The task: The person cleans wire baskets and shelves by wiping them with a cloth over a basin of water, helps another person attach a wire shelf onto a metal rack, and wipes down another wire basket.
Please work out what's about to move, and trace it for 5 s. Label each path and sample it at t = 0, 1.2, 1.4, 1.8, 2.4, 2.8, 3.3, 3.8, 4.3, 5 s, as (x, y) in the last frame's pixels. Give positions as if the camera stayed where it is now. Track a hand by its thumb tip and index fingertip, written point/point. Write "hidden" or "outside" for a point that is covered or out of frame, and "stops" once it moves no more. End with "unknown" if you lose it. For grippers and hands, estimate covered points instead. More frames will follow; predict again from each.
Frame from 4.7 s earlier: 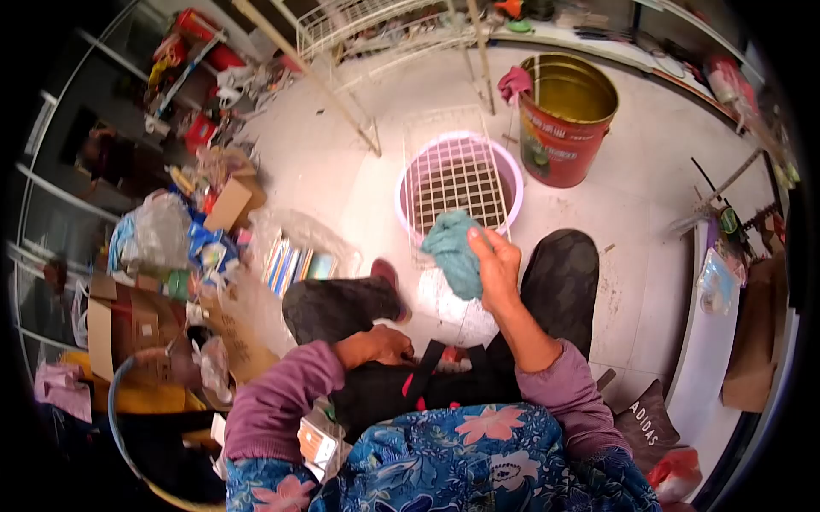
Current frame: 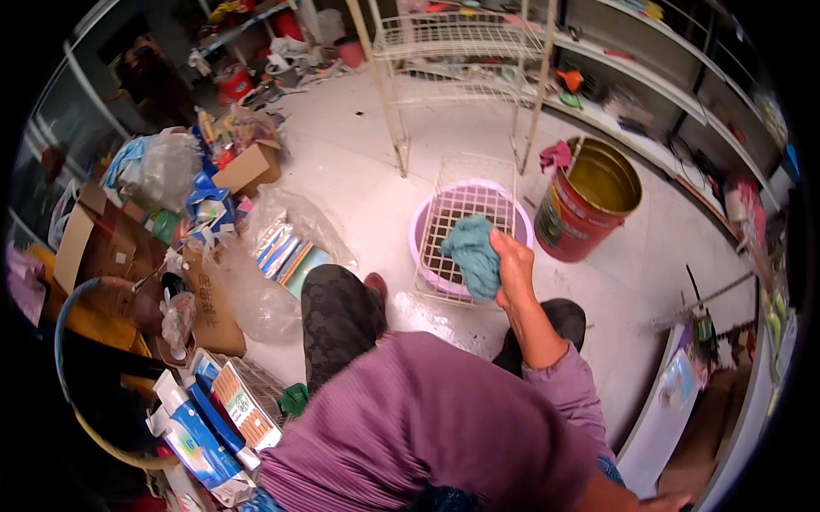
teal cloth: (473, 255) (423, 207) (423, 220) (482, 172) (457, 177) (476, 185) (438, 176) (472, 165) (486, 177) (457, 145)
right hand: (496, 233)/(486, 233) (432, 219)/(420, 207) (438, 222)/(423, 212) (487, 175)/(485, 168) (465, 178)/(463, 169) (479, 182)/(480, 173) (447, 187)/(437, 181) (478, 167)/(477, 159) (491, 180)/(495, 173) (466, 140)/(464, 136)

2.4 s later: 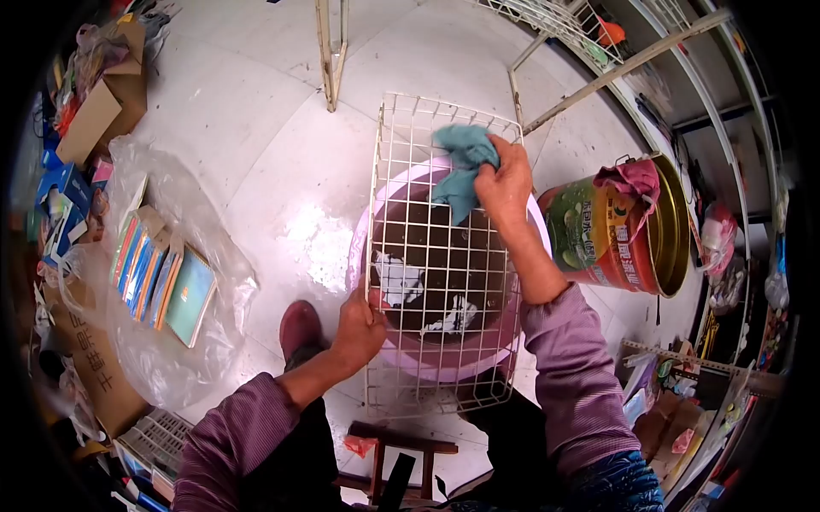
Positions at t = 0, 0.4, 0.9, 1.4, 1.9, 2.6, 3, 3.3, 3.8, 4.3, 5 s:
teal cloth: (463, 164) (490, 181) (426, 159) (488, 136) (503, 159) (484, 100) (469, 230) (472, 236) (472, 236) (472, 236) (409, 176)
white wire basket: (443, 253) (462, 266) stops
left hand: (373, 305)/(379, 295) (385, 319)/(389, 278) (388, 312)/(397, 290) (385, 321)/(383, 277) (385, 316)/(385, 276) (385, 320)/(384, 277) (386, 319)/(386, 276) (386, 312)/(394, 288) (387, 318)/(390, 276) (387, 321)/(387, 277) (388, 322)/(381, 272)
right hand: (480, 170)/(477, 146) (496, 176)/(500, 155) (445, 191)/(425, 172) (497, 143)/(497, 124) (511, 168)/(518, 154) (504, 93)/(495, 80) (503, 209)/(493, 187) (487, 131)/(491, 120) (469, 117)/(469, 118) (505, 118)/(512, 107) (428, 165)/(408, 151)

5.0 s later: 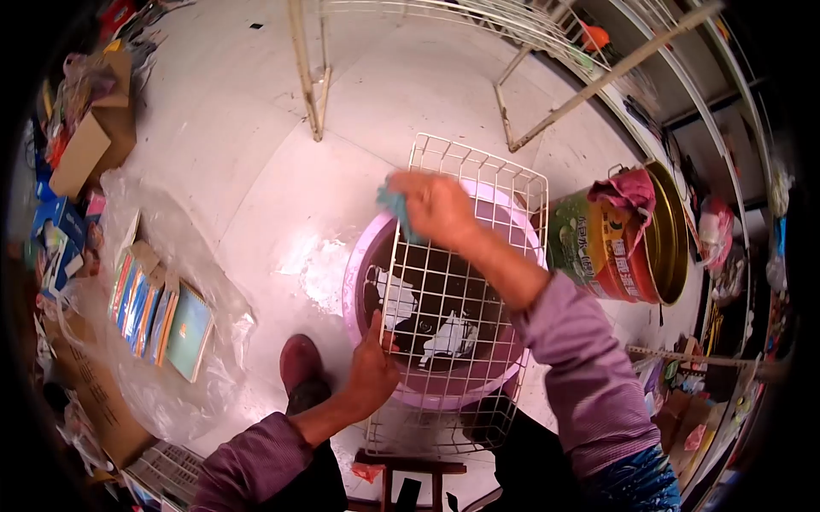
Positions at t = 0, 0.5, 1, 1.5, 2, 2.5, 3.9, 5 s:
teal cloth: (397, 209) (439, 196) (479, 186) (471, 213) (391, 342) (392, 318) (411, 402) (483, 309)
white wire basket: (459, 292) (459, 296) (462, 294) (460, 297) (451, 296) (449, 292) (437, 304) (434, 297)
left hand: (386, 357)/(376, 308) (395, 365)/(381, 312) (384, 352)/(380, 305) (380, 345)/(382, 305) (375, 343)/(367, 307) (379, 351)/(374, 313) (379, 318)/(363, 281) (375, 324)/(363, 284)
right hand: (416, 196)/(395, 183) (402, 176)/(401, 166) (468, 191)/(473, 176) (478, 240)/(471, 218) (420, 358)/(398, 341) (408, 348)/(394, 322) (438, 407)/(420, 400) (512, 314)/(491, 300)

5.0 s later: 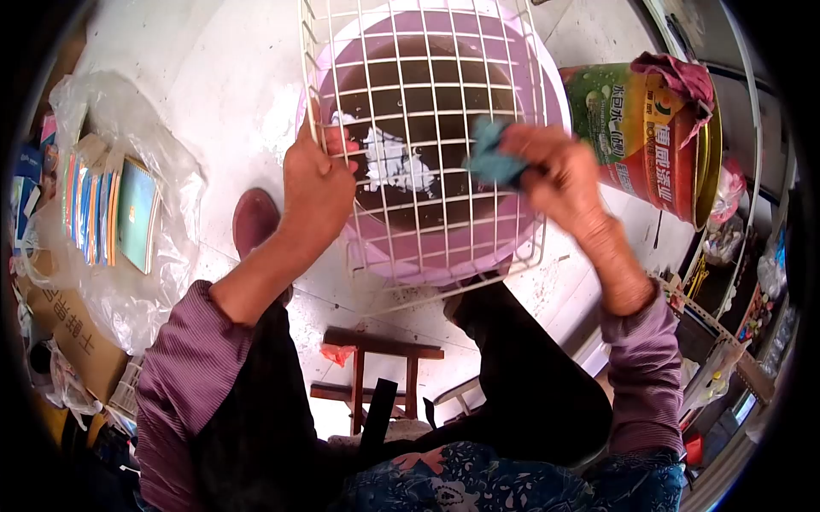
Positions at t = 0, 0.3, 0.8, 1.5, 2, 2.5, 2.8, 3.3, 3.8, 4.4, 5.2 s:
teal cloth: (493, 155) (472, 147) (517, 105) (651, 202) (774, 307) (764, 369) hidden (690, 494) hidden (629, 379) (700, 477)
white wire basket: (427, 128) (433, 121) (440, 112) (453, 66) hidden hidden hidden hidden hidden hidden hidden
left hand: (340, 162)/(327, 108) (341, 165)/(330, 95) (341, 161)/(330, 90) (318, 161)/(299, 82) unknown
right hand: (535, 169)/(508, 143) (488, 187)/(479, 147) (523, 150)/(515, 127) (661, 216)/(654, 183) unknown

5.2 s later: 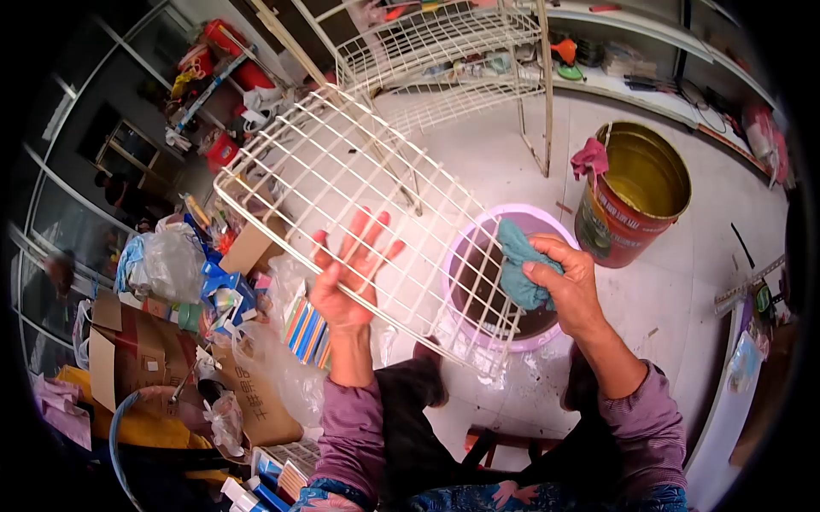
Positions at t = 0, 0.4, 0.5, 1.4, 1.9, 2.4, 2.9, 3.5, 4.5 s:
teal cloth: (524, 266) (563, 226) (568, 237) (630, 246) (557, 315) (608, 227) (587, 290) (582, 290) (594, 285)
white wire basket: (374, 224) (424, 235) (438, 232) (525, 284) (599, 263) (543, 296) (499, 328) (498, 336) (507, 336)
left hand: (334, 271)/(320, 232) (391, 325)/(377, 284) (413, 346)/(405, 311) (473, 359)/(425, 370) (533, 369)/(487, 388) (512, 363)/(471, 382) (480, 389)/(435, 410) (492, 396)/(450, 415) (497, 398)/(457, 418)
right hand: (523, 278)/(517, 255) (580, 211)/(569, 188) (582, 215)/(561, 195) (644, 231)/(637, 207) (538, 416)/(522, 400) (629, 256)/(617, 231) (617, 294)/(609, 240) (616, 292)/(602, 232) (612, 279)/(611, 217)

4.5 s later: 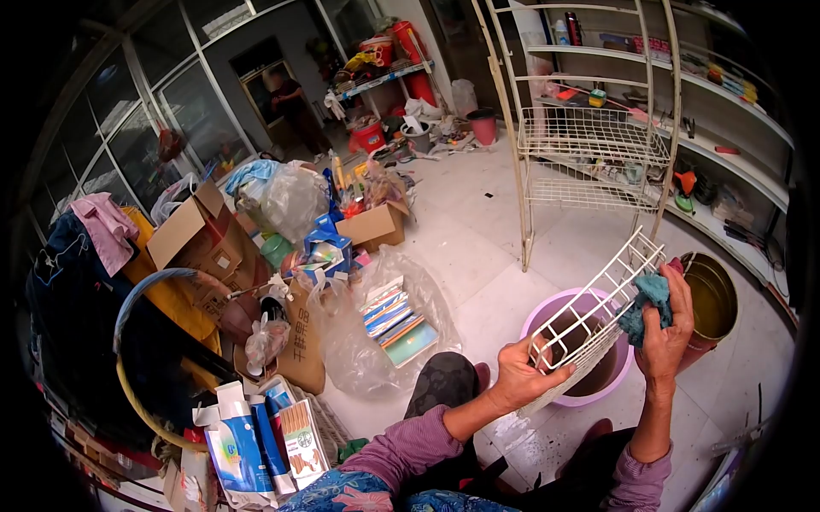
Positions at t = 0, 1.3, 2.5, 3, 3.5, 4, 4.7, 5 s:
teal cloth: (646, 307) (609, 367) (596, 362) (587, 375) (641, 346) (650, 360) (620, 384) (614, 389)
white wire basket: (593, 320) (613, 317) (609, 315) (588, 320) (589, 335) (574, 339) (585, 355) (567, 361)
left hand: (570, 365)/(541, 369) (580, 376)/(554, 376) (578, 372)/(552, 372) (566, 361)/(533, 365) (551, 376)/(516, 377) (518, 373)/(491, 330) (535, 388)/(526, 331) (550, 395)/(535, 329)
right hand: (655, 308)/(663, 270) (607, 386)/(609, 354) (591, 383)/(593, 361) (595, 375)/(604, 355) (647, 342)/(646, 308) (654, 349)/(659, 327) (618, 376)/(625, 361) (613, 382)/(619, 366)

